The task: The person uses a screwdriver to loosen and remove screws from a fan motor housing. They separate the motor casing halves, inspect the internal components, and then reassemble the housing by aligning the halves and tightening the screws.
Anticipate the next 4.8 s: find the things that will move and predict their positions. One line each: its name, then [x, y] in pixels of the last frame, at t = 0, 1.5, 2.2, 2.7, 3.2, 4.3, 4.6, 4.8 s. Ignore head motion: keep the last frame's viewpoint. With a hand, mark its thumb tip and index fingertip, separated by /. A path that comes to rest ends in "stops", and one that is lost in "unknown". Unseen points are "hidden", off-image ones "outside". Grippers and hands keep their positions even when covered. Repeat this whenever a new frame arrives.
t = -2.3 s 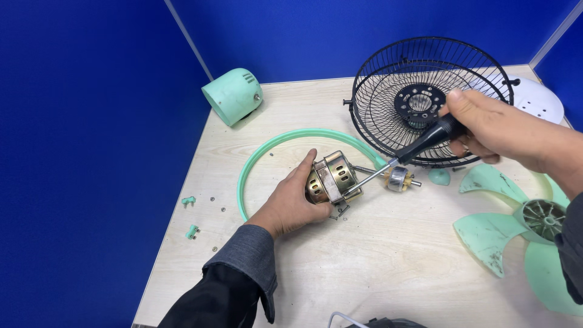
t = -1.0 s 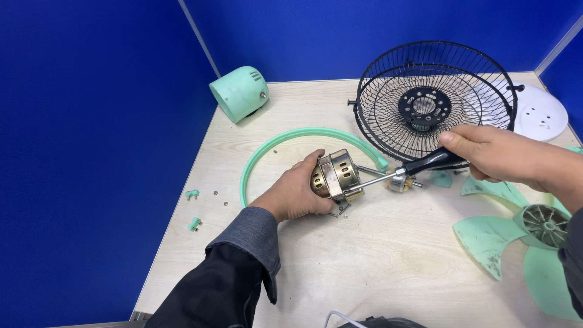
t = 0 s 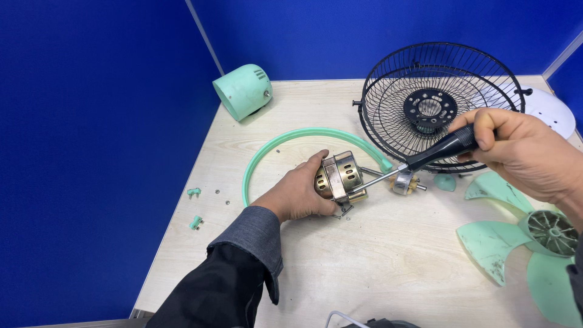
black-handled screwdriver: [418, 161] [420, 166] [426, 174] [424, 158] [418, 170] [430, 180] stops
right hand: [464, 133]/[463, 131] [476, 124]/[455, 136] [468, 138]/[464, 156] [479, 120]/[476, 118] [481, 158]/[479, 148] [474, 174]/[480, 169] [482, 145]/[466, 160] [475, 156]/[477, 178]

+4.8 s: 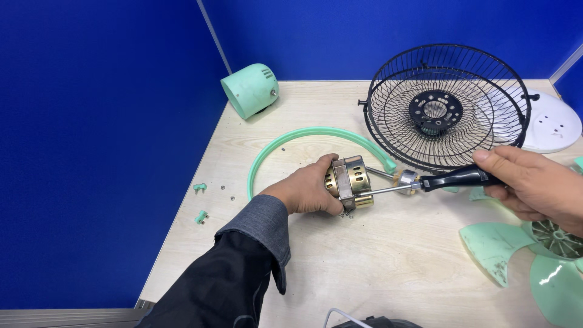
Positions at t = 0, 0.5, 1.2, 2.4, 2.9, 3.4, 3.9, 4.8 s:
brass-colored fan motor housing: [347, 182] [346, 181] [352, 183] [350, 181] [349, 181] [352, 180] [355, 179] [357, 176]
black-handled screwdriver: [432, 182] [430, 177] [432, 168] [434, 177] [434, 179] [436, 179] [437, 187] [472, 187]
left hand: [334, 217]/[332, 157] [335, 215]/[330, 157] [338, 218]/[336, 158] [337, 216]/[331, 157] [335, 216]/[332, 158] [350, 197]/[335, 151] [347, 193]/[345, 185] [349, 188]/[347, 178]
right hand: [481, 159]/[483, 181] [479, 141]/[470, 155] [485, 125]/[478, 144] [488, 147]/[483, 149] [491, 165]/[489, 166] [490, 162]/[478, 161] [490, 175]/[479, 177] [538, 193]/[519, 195]

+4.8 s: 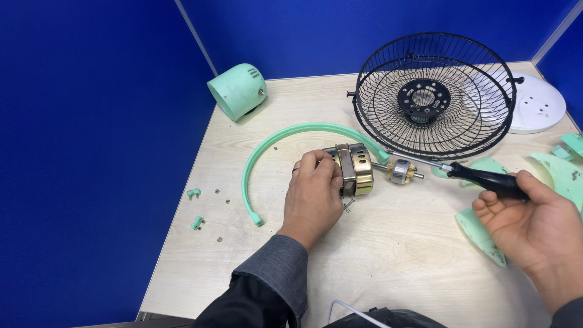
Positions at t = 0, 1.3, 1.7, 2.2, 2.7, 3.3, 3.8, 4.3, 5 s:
brass-colored fan motor housing: [347, 169] [321, 167] [338, 189] [337, 188] [355, 172] [362, 177] [350, 174] [360, 167] [365, 185]
black-handled screwdriver: [460, 172] [390, 201] [405, 225] [405, 225] [405, 225] [405, 225] [405, 225] [405, 225] hidden
left hand: [339, 182]/[337, 172] [293, 156]/[314, 159] [319, 161]/[340, 172] [316, 166]/[327, 163] [338, 168]/[331, 144] [342, 150]/[342, 149] [323, 148]/[330, 139] [340, 143]/[332, 121] [351, 150]/[347, 158]
right hand: [524, 173]/[506, 177] [384, 209]/[388, 190] [358, 203]/[342, 144] [351, 193]/[349, 152] [374, 155]/[365, 161] [375, 151]/[363, 158] [361, 160]/[358, 146] [383, 167]/[373, 124] [382, 153]/[360, 157]

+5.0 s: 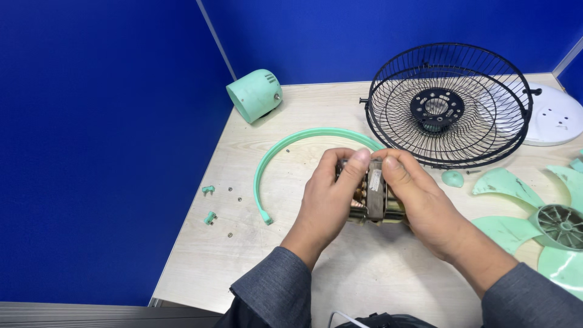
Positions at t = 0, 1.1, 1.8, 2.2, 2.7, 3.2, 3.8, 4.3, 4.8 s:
brass-colored fan motor housing: [373, 190] [375, 185] [373, 186] [375, 193] [380, 195] [390, 189] [375, 176] [340, 176] [333, 190]
left hand: [360, 154]/[357, 162] [342, 147]/[353, 153] [342, 150]/[352, 158] [356, 147]/[374, 153] [357, 151]/[366, 156] [372, 163]/[371, 161] [377, 174]/[362, 135] [343, 187]/[322, 152] [336, 183]/[333, 155]
right hand: [392, 158]/[370, 162] [394, 153]/[374, 155] [388, 160]/[379, 153] [381, 180]/[382, 157] [393, 169]/[391, 160] [402, 167]/[403, 156] [402, 149]/[402, 145] [342, 178]/[351, 171] [348, 183]/[347, 174]

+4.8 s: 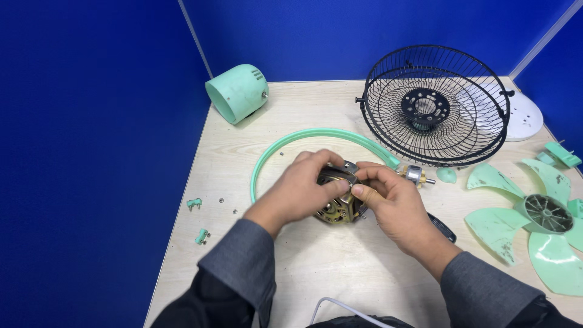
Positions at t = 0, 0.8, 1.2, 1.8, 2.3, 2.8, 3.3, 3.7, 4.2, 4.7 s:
brass-colored fan motor housing: [341, 195] [350, 200] [342, 205] [332, 193] [332, 186] [333, 186] [334, 183] stops
black-handled screwdriver: [436, 225] [411, 204] [401, 216] [441, 221] [411, 228] [414, 226] [414, 223] [411, 226] [405, 231] [400, 232]
left hand: [347, 188]/[339, 159] [374, 191]/[362, 177] [356, 209]/[360, 191] [328, 207]/[324, 200] [320, 193]/[315, 193] [334, 198]/[319, 189] [334, 199]/[313, 187] stops
right hand: [356, 187]/[352, 178] [419, 237]/[439, 216] [417, 232]/[422, 244] [473, 247]/[480, 246] [436, 254]/[436, 245] [430, 252]/[437, 240] [429, 253]/[437, 229] [425, 255]/[434, 233] [419, 262]/[430, 235] [413, 265]/[421, 240]

